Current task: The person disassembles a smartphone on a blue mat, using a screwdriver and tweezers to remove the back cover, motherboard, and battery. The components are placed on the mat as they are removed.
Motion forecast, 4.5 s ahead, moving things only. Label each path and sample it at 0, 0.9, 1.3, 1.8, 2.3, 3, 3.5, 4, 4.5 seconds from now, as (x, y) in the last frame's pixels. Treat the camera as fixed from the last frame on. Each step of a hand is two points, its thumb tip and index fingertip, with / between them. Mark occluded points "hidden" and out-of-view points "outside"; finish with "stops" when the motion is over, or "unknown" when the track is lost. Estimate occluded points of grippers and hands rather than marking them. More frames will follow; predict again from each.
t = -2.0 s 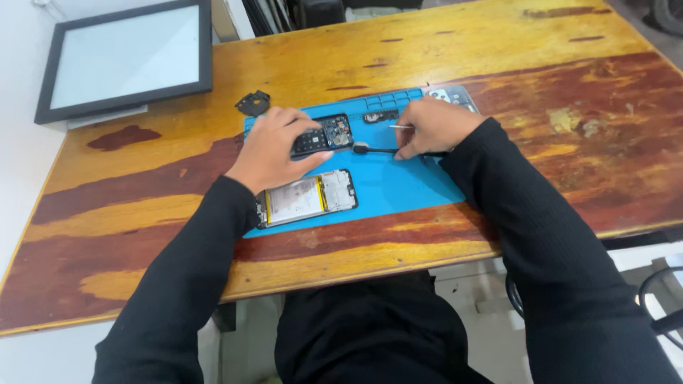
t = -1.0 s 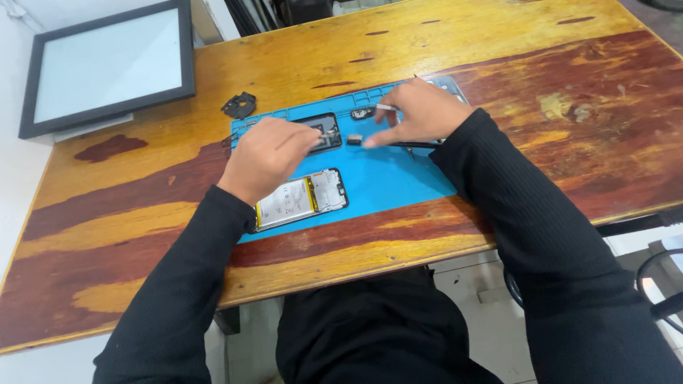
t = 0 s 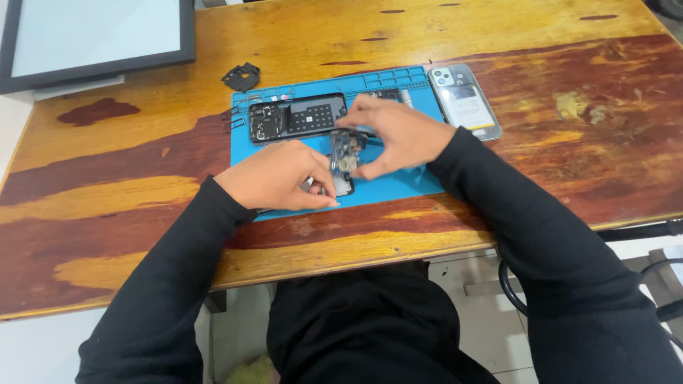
small phone motherboard: (346, 153) (335, 175) (363, 113) (359, 106) (358, 114) stops
white battery with yellow edges: (294, 180) (294, 180) (294, 180) (294, 180) (291, 179) (285, 139) stops
black and silver phone midframe: (304, 192) (304, 192) (304, 192) (304, 192) (296, 179) (282, 120) stops
thin metal pry tool: (361, 132) (344, 150) (379, 87) (384, 92) (393, 72) (379, 76) (354, 110) (353, 110) (355, 94)
left hand: (329, 207)/(329, 198) (317, 224)/(316, 209) (297, 189)/(295, 163) (301, 208)/(302, 150) (300, 207)/(298, 152) (296, 117)/(300, 90) (280, 99)/(288, 84) (275, 94)/(289, 86) (247, 80)/(294, 91)
right hand: (360, 177)/(336, 122) (352, 198)/(332, 150) (365, 135)/(369, 87) (364, 122)/(383, 93) (376, 89)/(387, 79) (373, 80)/(363, 96) (343, 109)/(336, 104) (338, 107)/(332, 106) (354, 77)/(335, 99)

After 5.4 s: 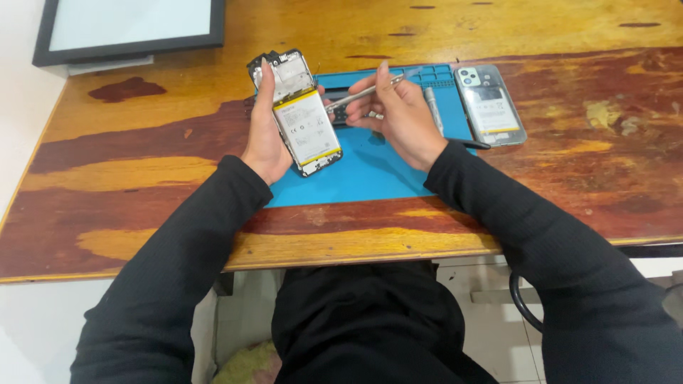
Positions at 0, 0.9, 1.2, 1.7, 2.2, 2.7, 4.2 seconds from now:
white battery with yellow edges: (307, 128) (316, 127) (327, 119) (389, 67) (425, 74) (416, 92) (418, 87)
black and silver phone midframe: (298, 113) (299, 110) (290, 111) (296, 113) (299, 114) (298, 113) (325, 94)
thin metal pry tool: (369, 91) (367, 119) (380, 113) (443, 59) (473, 53) (453, 71) (365, 98)
left hand: (259, 67)/(313, 77) (266, 71)/(313, 81) (261, 70)/(306, 72) (261, 66)/(315, 82) (269, 68)/(319, 84) (239, 68)/(311, 65) (238, 61)/(298, 63)
right hand: (386, 67)/(355, 93) (331, 124)/(345, 113) (342, 113)/(356, 105) (408, 55)/(422, 51) (439, 58)/(452, 50) (436, 72)/(443, 68) (329, 150)/(348, 100)

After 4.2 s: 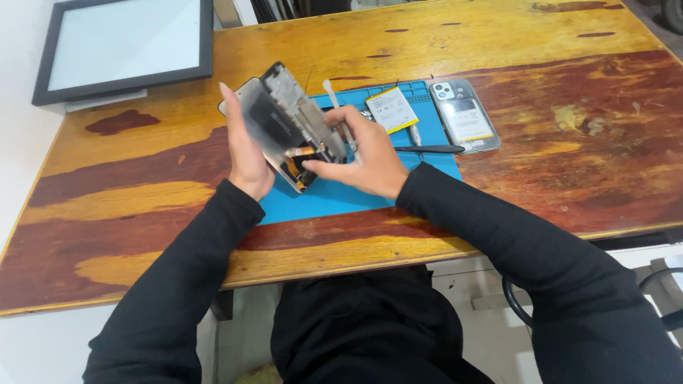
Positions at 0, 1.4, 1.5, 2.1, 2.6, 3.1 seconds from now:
black and silver phone midframe: (304, 117) (334, 97) (328, 103) (307, 128) (302, 131) (307, 129)
phone display panel with orange flex cable: (267, 135) (277, 179) stops
left hand: (221, 92)/(279, 91) (256, 91)/(271, 96) (259, 97)/(274, 87) (304, 159)/(287, 80) (305, 159)/(299, 94) (313, 135)/(301, 127)
right hand: (310, 169)/(326, 122) (366, 109)/(328, 111) (353, 125)/(327, 121) (328, 173)/(333, 124) (327, 171)/(328, 131) (331, 154)/(344, 136)

